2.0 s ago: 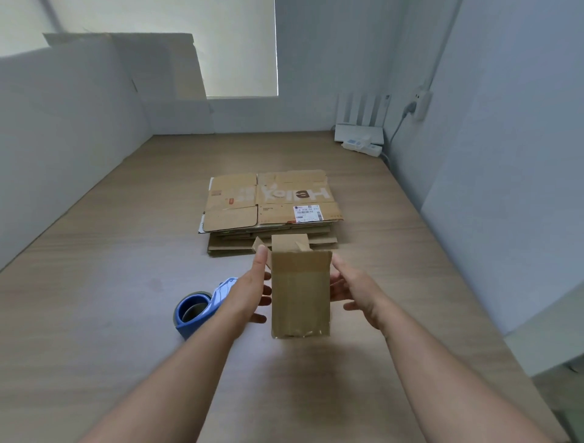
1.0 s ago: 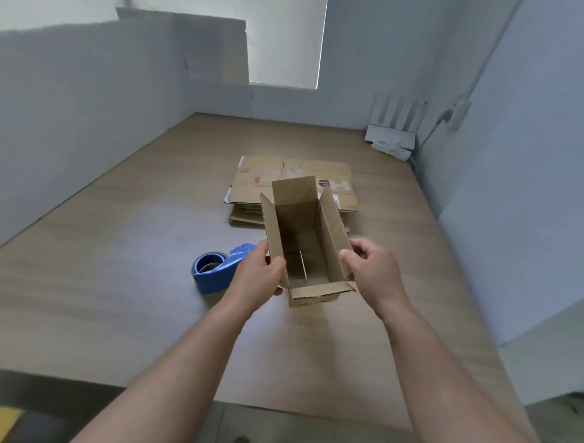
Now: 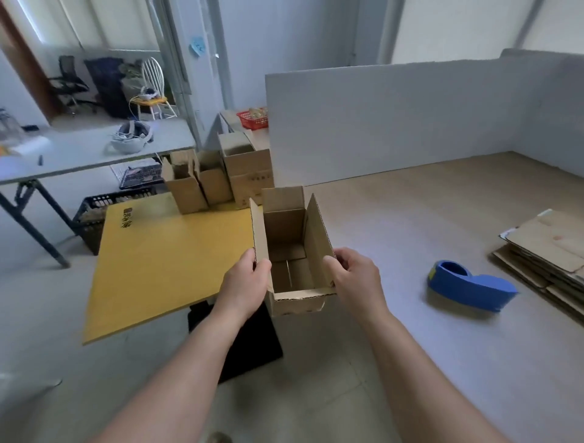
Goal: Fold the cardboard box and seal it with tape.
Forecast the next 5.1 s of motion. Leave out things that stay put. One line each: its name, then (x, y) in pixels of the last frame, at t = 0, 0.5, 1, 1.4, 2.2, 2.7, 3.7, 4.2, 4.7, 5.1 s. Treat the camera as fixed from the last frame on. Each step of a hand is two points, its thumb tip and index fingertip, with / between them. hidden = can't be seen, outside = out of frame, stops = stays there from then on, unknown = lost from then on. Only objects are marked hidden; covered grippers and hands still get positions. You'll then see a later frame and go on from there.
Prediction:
small narrow cardboard box: (292, 254) (164, 224) (127, 213) (129, 189) (148, 174) (135, 168) hidden hidden hidden hidden
cardboard box with Hello print: (552, 239) (552, 239) (552, 239) (552, 239) (552, 239) (552, 239) (552, 239) (552, 239) (552, 239) outside
left hand: (264, 257)/(261, 272) (150, 231)/(154, 229) (110, 231)/(106, 228) (110, 199)/(109, 198) (138, 177)/(135, 184) (154, 194)/(145, 185) (415, 271)/(407, 255) (562, 295)/(551, 265) (570, 260)/(560, 227) (559, 273)/(539, 239)
right hand: (329, 262)/(338, 278) (192, 221)/(193, 222) (154, 213)/(154, 221) (171, 160)/(172, 161) (185, 166)/(188, 160) (183, 183)/(186, 181) (448, 297)/(450, 291) outside outside outside

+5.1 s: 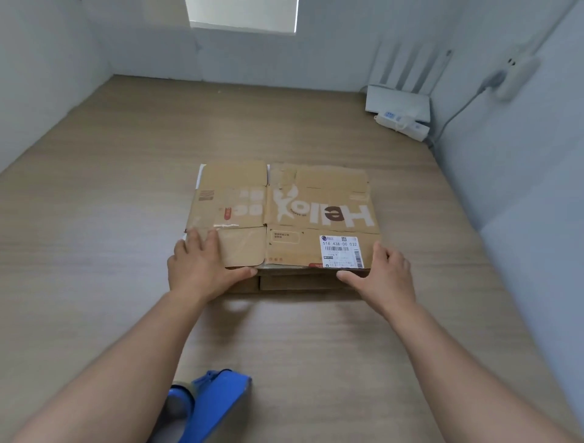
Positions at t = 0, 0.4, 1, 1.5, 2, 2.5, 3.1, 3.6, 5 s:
cardboard box with Hello print: (283, 216) (324, 234) (410, 289) outside outside (391, 408) (392, 415) (383, 403) (375, 391)
left hand: (255, 268)/(211, 228) (226, 269)/(228, 240) (289, 377)/(269, 361) outside/(364, 427) outside (336, 437)/(258, 363) (316, 420)/(293, 365) (305, 395)/(290, 358) (279, 409)/(286, 383)
right hand: (340, 269)/(378, 245) (403, 267)/(463, 240) (583, 297)/outside (533, 390)/(529, 403) (561, 424)/(534, 348) (493, 328)/(529, 258) (499, 383)/(474, 352) (482, 366)/(468, 339) (490, 348)/(478, 363)

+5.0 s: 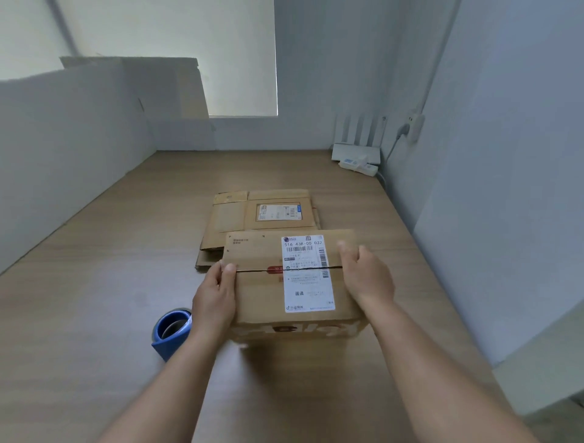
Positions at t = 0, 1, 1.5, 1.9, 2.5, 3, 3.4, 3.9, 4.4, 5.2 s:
cardboard box with Hello print: (294, 283) (303, 266) (301, 270) (304, 292) (300, 283) (301, 282) (286, 299) (281, 302) (273, 304) (265, 306)
blue tape dispenser: (173, 332) (173, 332) (173, 332) (173, 332) (173, 332) (173, 332) (173, 332) (173, 332) (173, 332) (184, 316)
left hand: (229, 260)/(236, 259) (244, 275)/(248, 264) (232, 255)/(251, 259) (270, 314)/(256, 288) (269, 289)/(231, 264) (263, 272)/(245, 265) (241, 285)/(223, 269) (240, 286)/(231, 270) (275, 304)/(272, 277) (201, 327)/(182, 329)
right hand: (342, 241)/(350, 262) (359, 275)/(353, 254) (365, 234)/(345, 246) (334, 282)/(358, 249) (334, 221)/(337, 216) (339, 277)/(346, 258) (326, 280)/(331, 269) (322, 290)/(325, 280) (316, 292)/(321, 280) (301, 300)/(316, 281)

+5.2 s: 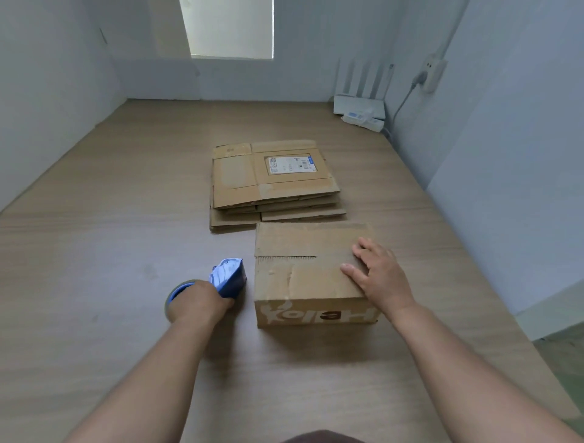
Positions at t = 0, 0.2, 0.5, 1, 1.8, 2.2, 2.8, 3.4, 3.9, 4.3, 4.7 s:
cardboard box with Hello print: (312, 272) (319, 273) (326, 270) (339, 278) (343, 270) (343, 270) (343, 270) (343, 270) (348, 268) (345, 268) (343, 263)
blue tape dispenser: (210, 287) (205, 278) (303, 224) (327, 254) (331, 247) (317, 234) (334, 242) (334, 236) (334, 231) stops
left hand: (228, 298)/(207, 300) (216, 284)/(199, 288) (300, 243)/(283, 234) (317, 273)/(300, 252) (326, 265)/(311, 251) (331, 245)/(293, 238) (339, 253)/(314, 244) (338, 244)/(309, 238) (337, 243)/(307, 237) (337, 243)/(307, 237) (339, 241)/(312, 237)
right hand: (342, 264)/(352, 243) (342, 262)/(352, 241) (342, 264)/(353, 254) (366, 259)/(356, 246) (359, 241)/(359, 250) (388, 241)/(381, 247) (404, 254)/(398, 258) (400, 266)/(399, 267) (389, 256)/(394, 270) (387, 245)/(389, 259) (389, 249)/(396, 269)

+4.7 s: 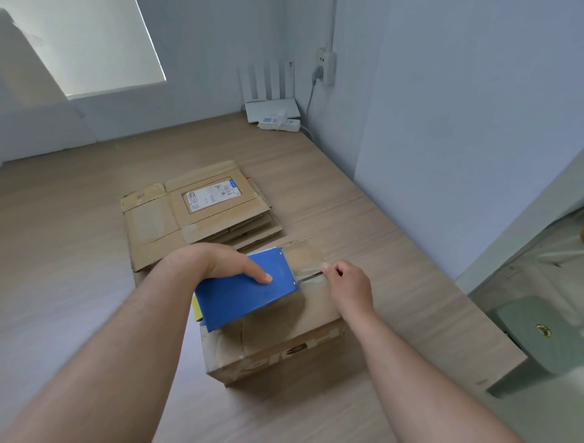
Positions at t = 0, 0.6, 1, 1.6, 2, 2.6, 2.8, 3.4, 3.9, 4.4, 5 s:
cardboard box with Hello print: (274, 312) (265, 309) (258, 309) (258, 309) (252, 313) (256, 309) (254, 307) (254, 307) (263, 331) (264, 318) (247, 303)
blue tape dispenser: (245, 289) (143, 306) (53, 360) (102, 347) (98, 369) (125, 389) stops
left hand: (270, 280)/(244, 281) (187, 296)/(175, 307) (122, 344)/(110, 355) (138, 332)/(121, 342) (138, 347)/(128, 343) (220, 293)/(190, 326) (223, 292)/(187, 329) (216, 305)/(186, 339) (232, 389)/(183, 373) (280, 370)/(206, 333) (152, 442)/(135, 368)
right hand: (327, 262)/(338, 283) (318, 261)/(324, 277) (319, 260)/(326, 276) (316, 260)/(324, 276) (311, 262)/(318, 279) (282, 267)/(313, 266) (260, 280)/(310, 260) (271, 279)/(306, 261) (281, 253)/(299, 264) (256, 286)/(295, 237) (262, 321)/(292, 258)

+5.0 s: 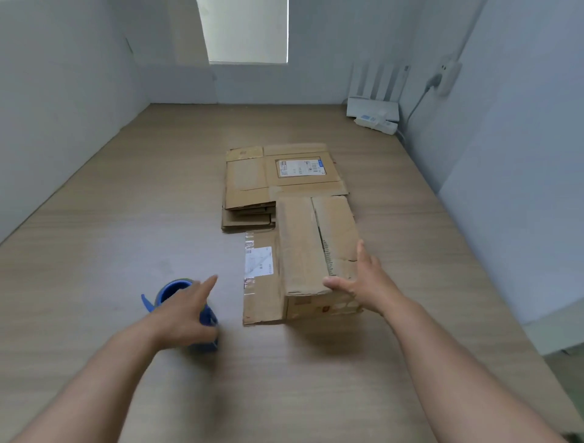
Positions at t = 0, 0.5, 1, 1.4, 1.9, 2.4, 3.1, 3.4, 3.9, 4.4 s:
blue tape dispenser: (182, 309) (189, 305) (271, 275) (302, 282) (300, 274) (238, 284) (239, 282) (241, 281) (223, 288) (241, 285)
left hand: (216, 329)/(216, 274) (201, 324)/(188, 301) (270, 301)/(273, 270) (301, 304)/(305, 272) (315, 279)/(293, 270) (269, 283)/(239, 284) (275, 279)/(239, 277) (277, 278)/(241, 277) (257, 283)/(224, 282) (270, 276)/(245, 262)
right hand: (322, 277)/(362, 238) (323, 278)/(361, 238) (328, 260)/(321, 252) (325, 277)/(328, 265) (362, 253)/(365, 266) (391, 280)/(391, 298) (377, 296)/(387, 300) (366, 270)/(373, 287) stops

